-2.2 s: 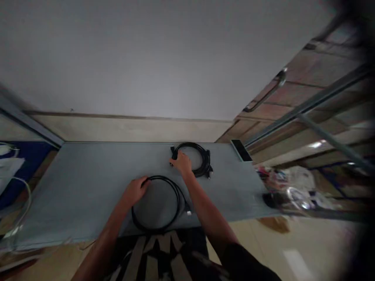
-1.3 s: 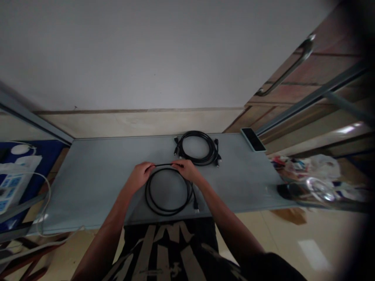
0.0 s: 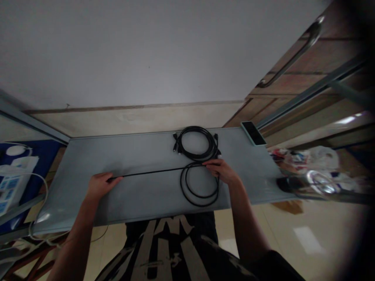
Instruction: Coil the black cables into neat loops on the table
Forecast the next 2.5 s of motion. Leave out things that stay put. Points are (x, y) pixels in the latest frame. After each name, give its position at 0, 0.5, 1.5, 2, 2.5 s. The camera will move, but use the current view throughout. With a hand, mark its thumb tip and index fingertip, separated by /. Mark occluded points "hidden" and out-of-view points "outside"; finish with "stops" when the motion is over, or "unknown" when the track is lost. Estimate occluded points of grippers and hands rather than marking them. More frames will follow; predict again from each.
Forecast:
black cable: (193, 181) (194, 179) (174, 164) (162, 165) (158, 169)
left hand: (121, 177)/(111, 182) (136, 173)/(135, 167) (111, 150)/(111, 151) (102, 164)/(103, 163) (119, 155)/(119, 153)
right hand: (206, 166)/(202, 164) (204, 163)/(201, 161) (198, 158)/(193, 153) (198, 159)/(194, 154) (194, 153)/(190, 149)

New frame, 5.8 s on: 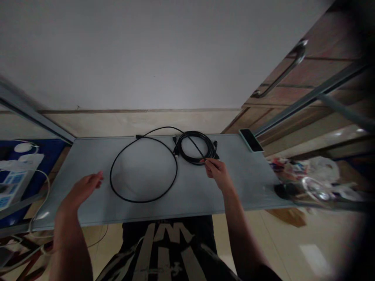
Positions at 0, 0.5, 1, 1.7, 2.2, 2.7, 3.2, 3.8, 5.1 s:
black cable: (146, 165) (154, 176) (150, 177) (133, 183) (127, 191) (119, 193) (126, 192) (151, 191) (162, 183)
left hand: (108, 178)/(107, 185) (134, 163)/(133, 162) (124, 165)/(120, 163) (166, 165)/(163, 167) (159, 159)/(158, 161) (132, 149)/(133, 153) (133, 147)/(134, 152) (163, 149)/(167, 148) (147, 148)/(147, 151)
right hand: (205, 161)/(201, 162) (209, 185)/(203, 186) (182, 178)/(178, 180) (172, 165)/(171, 167) (166, 159)/(163, 159) (158, 153)/(158, 147) (188, 143)/(186, 142) (175, 149)/(173, 142) (195, 139)/(193, 138)

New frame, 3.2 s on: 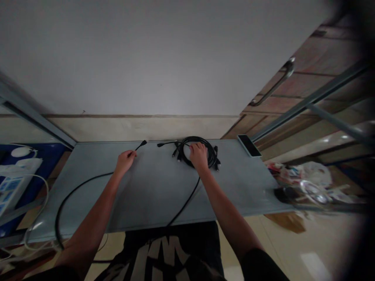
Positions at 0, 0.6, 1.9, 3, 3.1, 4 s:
black cable: (129, 199) (155, 197) (166, 189) (176, 185) (176, 185) (178, 187)
left hand: (136, 152)/(137, 157) (166, 155)/(170, 153) (150, 154)/(150, 156) (154, 154)/(156, 156) (155, 154)/(157, 155) (162, 156)/(160, 161)
right hand: (190, 148)/(188, 148) (178, 154)/(176, 148) (198, 145)/(195, 144) (198, 146)/(197, 148) (202, 144)/(201, 146) (178, 158)/(177, 161)

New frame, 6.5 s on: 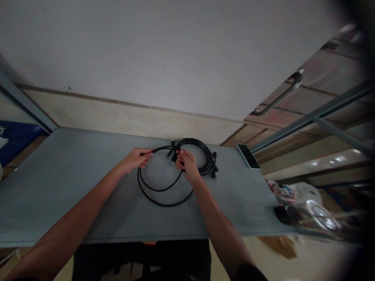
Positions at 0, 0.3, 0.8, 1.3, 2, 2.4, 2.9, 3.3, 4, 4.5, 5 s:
black cable: (165, 176) (163, 174) (158, 188) (161, 177) (170, 164) (166, 163) (157, 178) (159, 167) (165, 158) (162, 156) (151, 163)
left hand: (155, 155)/(157, 153) (153, 152)/(152, 155) (157, 162)/(157, 165) (156, 154)/(156, 157) (158, 151)/(161, 155) (153, 148)/(153, 153) (156, 154)/(154, 160) (152, 150)/(153, 150) (144, 140)/(152, 146) (150, 145)/(151, 146) (139, 139)/(139, 151)
right hand: (180, 150)/(177, 153) (180, 150)/(176, 151) (163, 162)/(161, 166) (186, 148)/(181, 153) (201, 150)/(195, 154) (190, 149)/(188, 150) (171, 155)/(170, 158) (183, 149)/(180, 153) (195, 150)/(190, 153) (186, 149)/(182, 153) (170, 156)/(169, 152)

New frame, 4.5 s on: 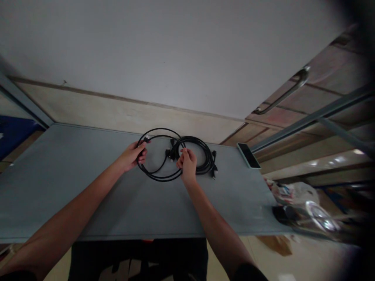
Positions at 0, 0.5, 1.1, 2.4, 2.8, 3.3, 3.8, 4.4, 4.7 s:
black cable: (161, 155) (148, 162) (148, 191) (150, 174) (137, 166) (117, 155) (121, 149) stops
left hand: (148, 143)/(149, 144) (137, 137)/(136, 149) (156, 158)/(152, 164) (146, 155)/(149, 152) (133, 147)/(135, 143) (116, 137)/(117, 134) (109, 137)/(111, 136) (113, 135)/(111, 133) (113, 131)/(115, 127)
right hand: (185, 147)/(181, 152) (169, 155)/(167, 150) (157, 166)/(155, 155) (166, 157)/(164, 147) (160, 162)/(157, 151) (134, 173)/(137, 159) (134, 163)/(136, 153) (180, 161)/(180, 157) (188, 154)/(186, 156)

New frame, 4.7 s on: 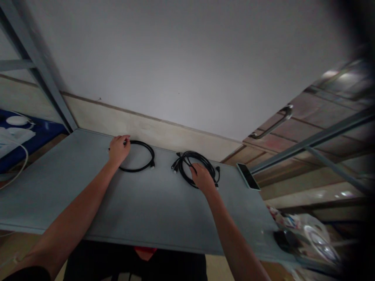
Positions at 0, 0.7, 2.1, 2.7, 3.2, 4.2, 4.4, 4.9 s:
black cable: (195, 166) (210, 152) (154, 189) (156, 191) (161, 192) (155, 190) (153, 192) (153, 194)
left hand: (128, 139)/(130, 136) (146, 148)/(149, 147) (156, 163)/(155, 166) (149, 165)/(154, 154) (160, 168)/(162, 151) (156, 168)/(160, 168) (158, 171)/(161, 172) (160, 172)/(162, 173)
right hand: (192, 167)/(190, 169) (216, 155)/(213, 150) (180, 171)/(176, 164) (174, 168)/(171, 163) (162, 166)/(156, 161) (173, 174)/(168, 169) (175, 181)/(168, 179) (173, 179)/(165, 173)

